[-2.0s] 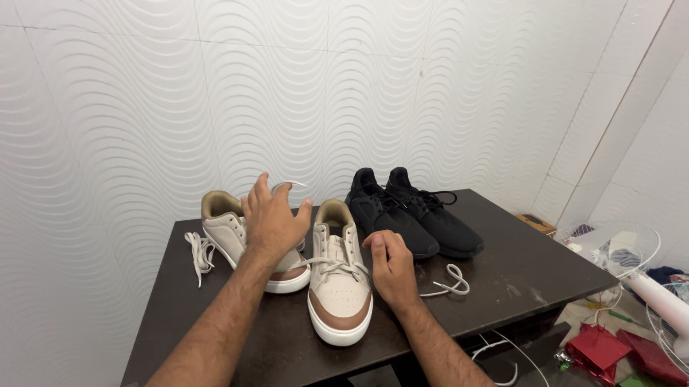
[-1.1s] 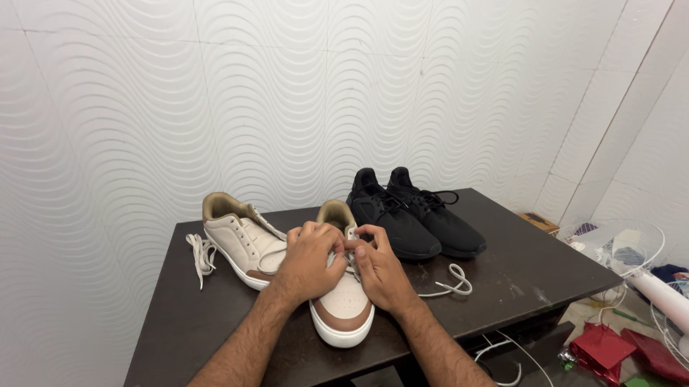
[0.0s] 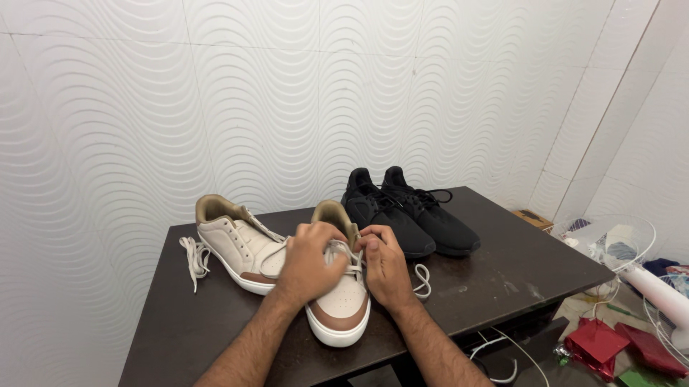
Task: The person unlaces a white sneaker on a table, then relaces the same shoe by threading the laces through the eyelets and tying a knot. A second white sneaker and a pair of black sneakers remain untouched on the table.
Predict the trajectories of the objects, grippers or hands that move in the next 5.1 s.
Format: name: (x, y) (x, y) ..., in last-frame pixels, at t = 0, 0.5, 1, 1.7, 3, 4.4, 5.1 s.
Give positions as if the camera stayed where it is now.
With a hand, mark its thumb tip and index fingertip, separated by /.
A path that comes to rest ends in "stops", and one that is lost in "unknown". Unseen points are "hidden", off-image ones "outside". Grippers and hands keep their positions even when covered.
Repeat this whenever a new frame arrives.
left hand: (341, 258)/(341, 241) (356, 266)/(351, 254) (347, 260)/(344, 248) (341, 254)/(338, 249) (350, 268)/(351, 255) (326, 230)/(316, 221) (312, 221)/(308, 230)
right hand: (373, 238)/(358, 247) (373, 239)/(358, 248) (372, 238)/(358, 247) (372, 240)/(357, 249) (373, 239)/(357, 248) (374, 239)/(359, 248) (346, 275)/(343, 271)

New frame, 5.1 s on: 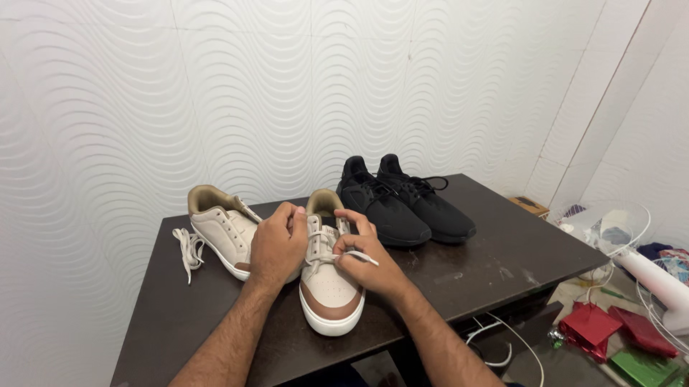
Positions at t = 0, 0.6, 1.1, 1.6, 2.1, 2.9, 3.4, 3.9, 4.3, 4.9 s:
off-white flat shoelace: (328, 254) (334, 236) (410, 217) (367, 261) (330, 263) (313, 263) (324, 252) (333, 250) (325, 252) (320, 258)
left hand: (303, 209)/(300, 219) (301, 211)/(304, 224) (267, 194)/(262, 202) (314, 231)/(310, 211) (212, 203)/(181, 190) (303, 235)/(299, 208) (300, 234)/(303, 212) (301, 234)/(305, 213) stops
right hand: (339, 263)/(336, 259) (359, 212)/(359, 198) (489, 164)/(494, 153) (438, 206)/(464, 188) (379, 224)/(387, 219) (318, 273)/(315, 264) (334, 252)/(327, 232) (352, 223)/(352, 208) (338, 240)/(334, 239) (328, 257)/(324, 249)

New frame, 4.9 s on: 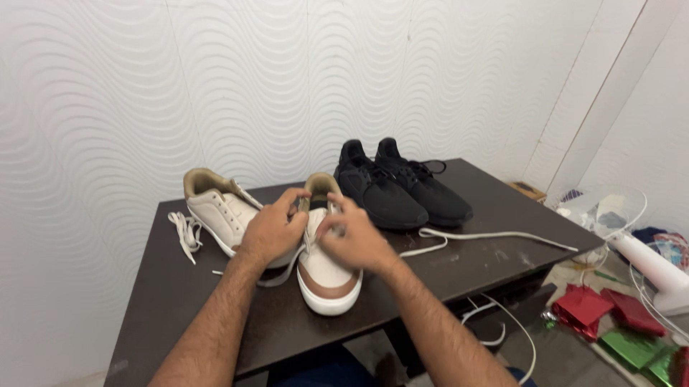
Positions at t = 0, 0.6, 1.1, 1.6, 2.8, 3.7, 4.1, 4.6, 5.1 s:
off-white flat shoelace: (315, 241) (315, 235) (344, 235) (350, 242) (342, 240) (342, 238) (329, 223) (326, 237) (324, 222)
left hand: (300, 216)/(304, 194) (299, 214)/(304, 193) (310, 219)/(305, 189) (343, 248)/(333, 245) (321, 234)/(320, 229) (326, 243)/(327, 229) (310, 210)/(309, 204) (320, 248)/(324, 238) (302, 214)/(299, 207)
right hand: (324, 239)/(320, 232) (327, 227)/(327, 227) (370, 211)/(374, 200) (373, 210)/(372, 205) (373, 217)/(365, 211) (372, 217)/(365, 211) (348, 233)/(333, 229) (352, 231)/(334, 228) (354, 231)/(335, 230)

